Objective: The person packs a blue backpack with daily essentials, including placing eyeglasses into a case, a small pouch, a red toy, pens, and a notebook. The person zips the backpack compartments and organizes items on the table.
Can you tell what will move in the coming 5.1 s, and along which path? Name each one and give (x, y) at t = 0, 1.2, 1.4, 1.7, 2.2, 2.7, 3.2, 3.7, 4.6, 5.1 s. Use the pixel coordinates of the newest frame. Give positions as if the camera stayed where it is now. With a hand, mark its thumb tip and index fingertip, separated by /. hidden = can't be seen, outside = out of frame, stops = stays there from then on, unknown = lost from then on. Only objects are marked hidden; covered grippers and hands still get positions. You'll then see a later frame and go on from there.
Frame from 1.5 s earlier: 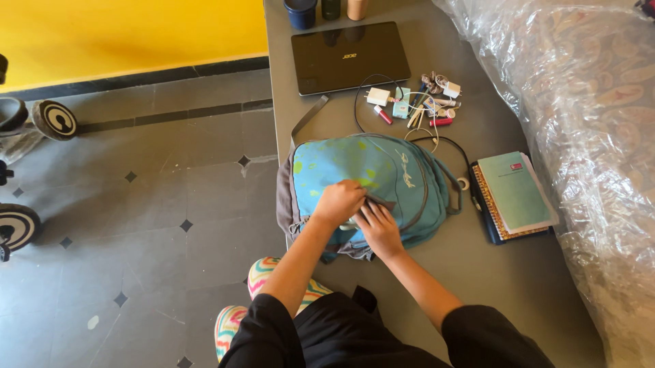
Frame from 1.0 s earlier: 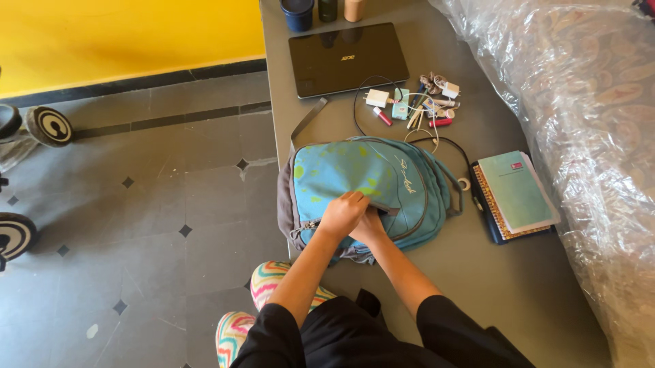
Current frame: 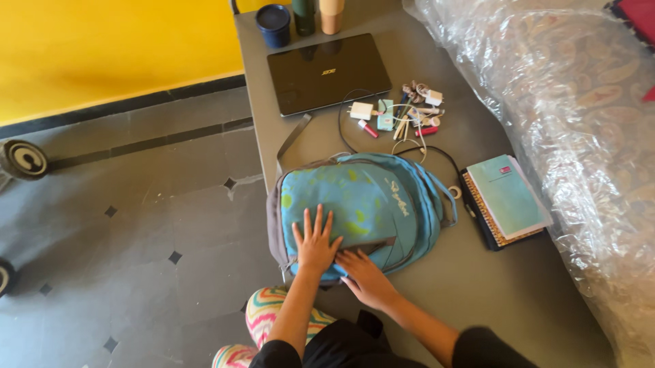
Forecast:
blue backpack with green spots: (355, 217) (355, 217) (355, 217) (355, 217) (355, 217) (355, 217) (351, 234) (348, 222) (340, 218) (340, 218)
bunch of cream-colored pens: (401, 127) (401, 127) (401, 127) (397, 129) (430, 156) (419, 241) (352, 279) hidden hidden hidden
left hand: (342, 237)/(329, 212) (357, 257)/(326, 221) (357, 260)/(325, 224) (357, 262)/(325, 225) (358, 259)/(326, 223) (335, 256)/(337, 243) (343, 240)/(339, 241) (342, 249)/(337, 250) (349, 262)/(337, 229) (357, 278)/(338, 226)
right hand: (344, 277)/(339, 261) (381, 182)/(383, 173) (398, 137)/(402, 138) (388, 136)/(405, 134) (434, 162)/(448, 156) (427, 240)/(414, 232) (358, 288)/(360, 275) (331, 213)/(335, 209) (358, 291)/(354, 281) (405, 140)/(405, 135)

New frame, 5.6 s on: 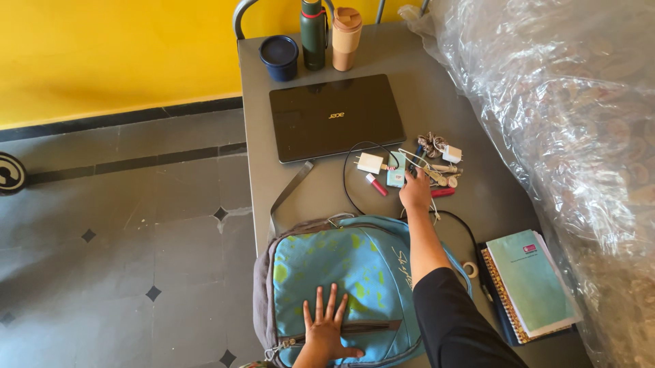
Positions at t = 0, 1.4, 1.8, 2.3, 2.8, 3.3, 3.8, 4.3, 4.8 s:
blue backpack with green spots: (346, 293) (346, 293) (346, 293) (346, 293) (346, 293) (346, 293) (334, 301) (337, 302) (337, 307)
light teal pen: hidden (471, 274) (376, 314) outside (376, 331) (373, 336) outside hidden hidden
left hand: (360, 360)/(343, 293) (361, 353)/(344, 292) (328, 323)/(343, 297) (241, 356)/(269, 358) (295, 315)/(296, 307) (294, 308)/(297, 304) (292, 305)/(292, 304) (299, 330)/(297, 329) (303, 339)/(301, 339)
right hand: (406, 183)/(405, 169) (501, 268)/(493, 261) (383, 325)/(367, 318) outside outside/(375, 356) outside/(386, 362) outside (330, 304)/(332, 297) (335, 277)/(339, 265)

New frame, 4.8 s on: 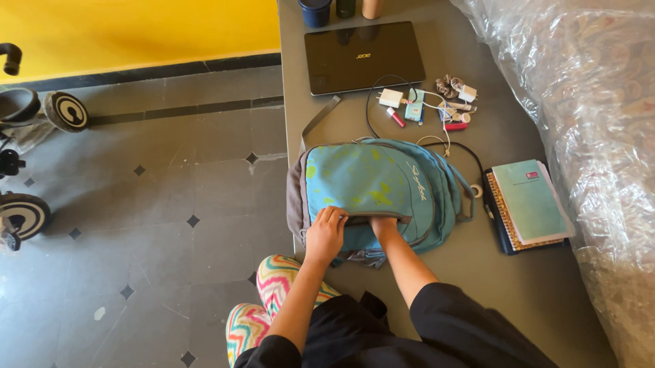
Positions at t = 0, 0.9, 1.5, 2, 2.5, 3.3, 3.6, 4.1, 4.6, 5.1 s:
blue pen with silver tip: hidden hidden (441, 123) (450, 198) (384, 207) (250, 226) (271, 214) (189, 326) (208, 324) (296, 264)
left hand: (345, 218)/(343, 217) (355, 234)/(351, 219) (364, 226)/(357, 211) (375, 233)/(368, 212) (320, 250)/(327, 245) (278, 282)/(288, 273) (277, 296)/(281, 286) outside/(140, 358) outside (239, 290)/(264, 296)
right hand: (366, 197)/(370, 190) (430, 142)/(428, 137) (432, 128)/(440, 127) (461, 159)/(454, 159) (314, 194)/(310, 220) (263, 236)/(260, 247) (265, 209)/(251, 226) (242, 301)/(238, 288) (260, 297)/(262, 300) (334, 250)/(330, 257)

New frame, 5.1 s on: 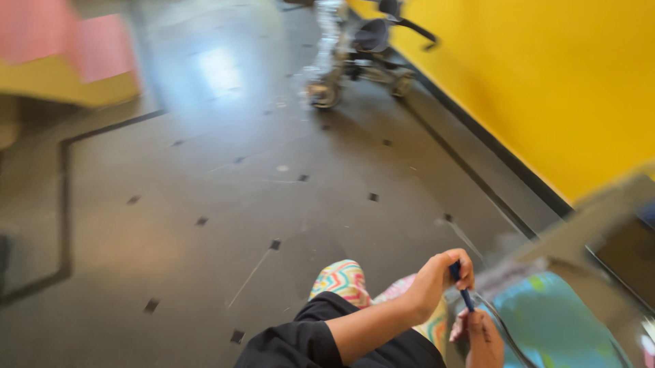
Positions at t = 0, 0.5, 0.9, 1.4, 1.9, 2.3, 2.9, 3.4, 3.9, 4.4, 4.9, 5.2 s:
blue backpack with green spots: (548, 327) (548, 327) (548, 327) (548, 327) (551, 342) (556, 341) (539, 338) (511, 340) (511, 340) (511, 340) (515, 337) (505, 336)
blue pen with silver tip: (463, 288) outside outside outside outside (513, 339) hidden hidden hidden hidden hidden hidden
pink tube with white cap: (625, 315) (625, 315) (625, 315) (625, 315) (625, 315) (625, 315) (625, 315) (625, 315) (618, 318) (641, 352) hidden hidden
left hand: (454, 255)/(458, 276) (518, 339)/(517, 318) (473, 330)/(486, 323) (472, 333)/(480, 338) (561, 319)/(561, 319) (563, 329)/(565, 332) (536, 328)/(545, 337) (462, 342)/(490, 343) (457, 346)/(483, 346) (459, 348)/(485, 349) (461, 339)/(494, 341) (450, 333)/(456, 333)
right hand: (473, 316)/(460, 316) outside outside outside outside (512, 337)/(518, 324) (493, 331)/(499, 323) outside (598, 329)/(610, 328) (629, 363)/(628, 365) outside (504, 360)/(515, 364)

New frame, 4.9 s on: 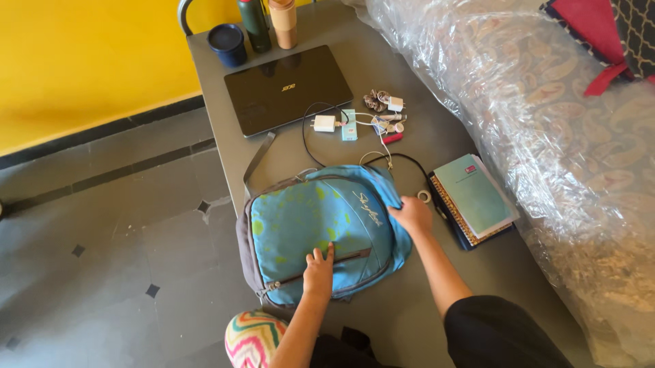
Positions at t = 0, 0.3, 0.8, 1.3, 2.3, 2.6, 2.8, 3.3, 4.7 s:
blue backpack with green spots: (325, 235) (324, 240) (327, 246) (311, 243) (319, 232) (327, 235) (331, 234) (334, 234) (329, 232)
pink tube with white cap: hidden hidden hidden hidden (414, 246) (420, 250) (424, 253) (361, 288) hidden
left hand: (320, 271)/(329, 241) (315, 275)/(316, 267) (308, 289)/(319, 257) (300, 298)/(291, 274) (304, 274)/(299, 257) (303, 277)/(309, 259) (304, 266)/(310, 260) (317, 218)/(315, 216) (317, 256)/(318, 250)
right hand: (385, 210)/(399, 208) (332, 285)/(338, 277) (400, 243)/(415, 233) (352, 231)/(351, 222) (386, 213)/(388, 210) (415, 226)/(445, 219) (418, 235)/(432, 214) (359, 268)/(352, 258) (394, 183)/(389, 176)

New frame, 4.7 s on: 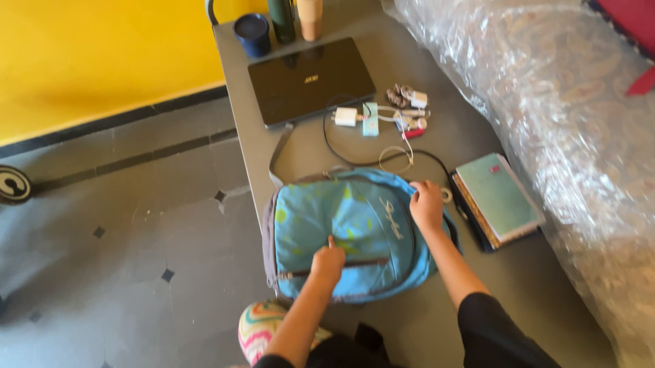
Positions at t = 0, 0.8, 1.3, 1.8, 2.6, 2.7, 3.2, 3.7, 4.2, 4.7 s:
blue backpack with green spots: (353, 237) (353, 237) (353, 237) (353, 237) (343, 243) (343, 246) (350, 241) (352, 237) (351, 235) (348, 240)
small red oblong item: (413, 133) (413, 144) (461, 225) hidden hidden hidden hidden hidden hidden hidden
left hand: (333, 262)/(334, 255) (335, 267)/(335, 266) (331, 267)/(329, 257) (300, 265)/(299, 259) (326, 304)/(312, 286) (318, 293)/(311, 282) (311, 290)/(318, 272) (311, 299)/(317, 281) stops
right hand: (416, 192)/(411, 184) (412, 145)/(413, 144) (474, 210)/(473, 212) (334, 292)/(322, 276) (347, 307)/(341, 300) (348, 308)/(340, 300) (339, 268)/(341, 256) (339, 236)/(342, 222) (321, 244)/(322, 232) (319, 248)/(319, 239)

